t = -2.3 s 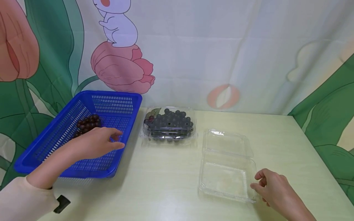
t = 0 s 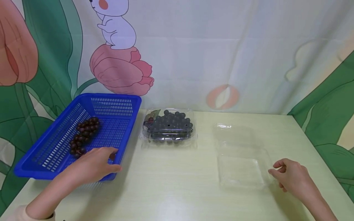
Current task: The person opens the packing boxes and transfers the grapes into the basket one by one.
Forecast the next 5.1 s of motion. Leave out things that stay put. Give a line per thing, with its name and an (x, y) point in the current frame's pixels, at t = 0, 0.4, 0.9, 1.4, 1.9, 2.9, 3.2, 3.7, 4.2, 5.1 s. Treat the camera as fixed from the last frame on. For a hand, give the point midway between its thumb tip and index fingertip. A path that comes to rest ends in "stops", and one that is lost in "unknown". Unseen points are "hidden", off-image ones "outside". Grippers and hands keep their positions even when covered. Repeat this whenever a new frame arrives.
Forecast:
empty clear plastic clamshell box: (242, 155) (250, 149) (257, 147) (265, 144) (268, 141) hidden hidden (274, 138) stops
right hand: (257, 163) (265, 158) (274, 153) (282, 150) (284, 148) unknown

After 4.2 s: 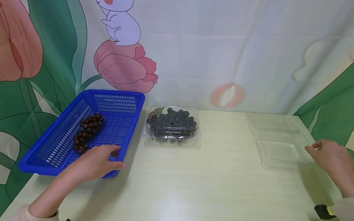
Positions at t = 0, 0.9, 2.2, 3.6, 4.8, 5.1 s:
right hand: (293, 144) (269, 136) (239, 131) (212, 133) (196, 131) (193, 131)

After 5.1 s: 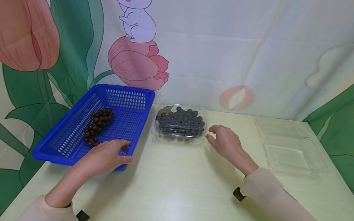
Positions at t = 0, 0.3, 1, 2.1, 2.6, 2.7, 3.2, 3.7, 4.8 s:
clear clamshell box of black grapes: (180, 124) (180, 124) (181, 124) (183, 125) (186, 127) (187, 128) (190, 129) (193, 132) (200, 138)
right hand: (201, 131) (200, 130) (200, 129) (203, 131) (206, 133) (206, 133) (210, 135) (214, 139) (220, 145)

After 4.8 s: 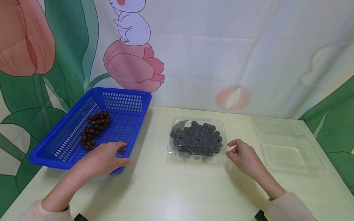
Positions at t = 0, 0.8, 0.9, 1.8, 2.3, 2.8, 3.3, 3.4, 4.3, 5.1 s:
clear clamshell box of black grapes: (197, 139) (199, 141) (199, 141) (201, 142) (201, 142) (202, 142) (202, 143) (202, 143) (205, 148) (208, 152)
left hand: (131, 148) (136, 143) (138, 143) (163, 144) (169, 143) (170, 143) (170, 143) (171, 144) (173, 150) (175, 155)

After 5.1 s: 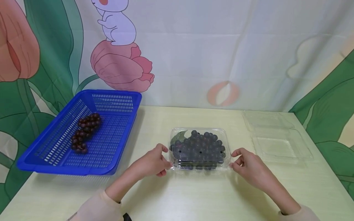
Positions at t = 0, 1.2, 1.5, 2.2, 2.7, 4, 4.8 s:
clear clamshell box of black grapes: (199, 149) (203, 158) stops
left hand: (167, 154) (170, 161) (170, 163) (170, 164) (170, 163) (171, 165) (171, 166)
right hand: (221, 155) (226, 165) (226, 166) (227, 167) (227, 167) (224, 162) (208, 164)

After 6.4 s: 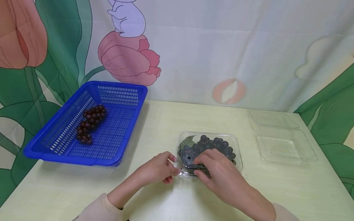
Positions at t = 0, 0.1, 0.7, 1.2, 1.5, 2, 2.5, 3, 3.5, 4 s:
right hand: (189, 162) (188, 161) (182, 161) (177, 165) stops

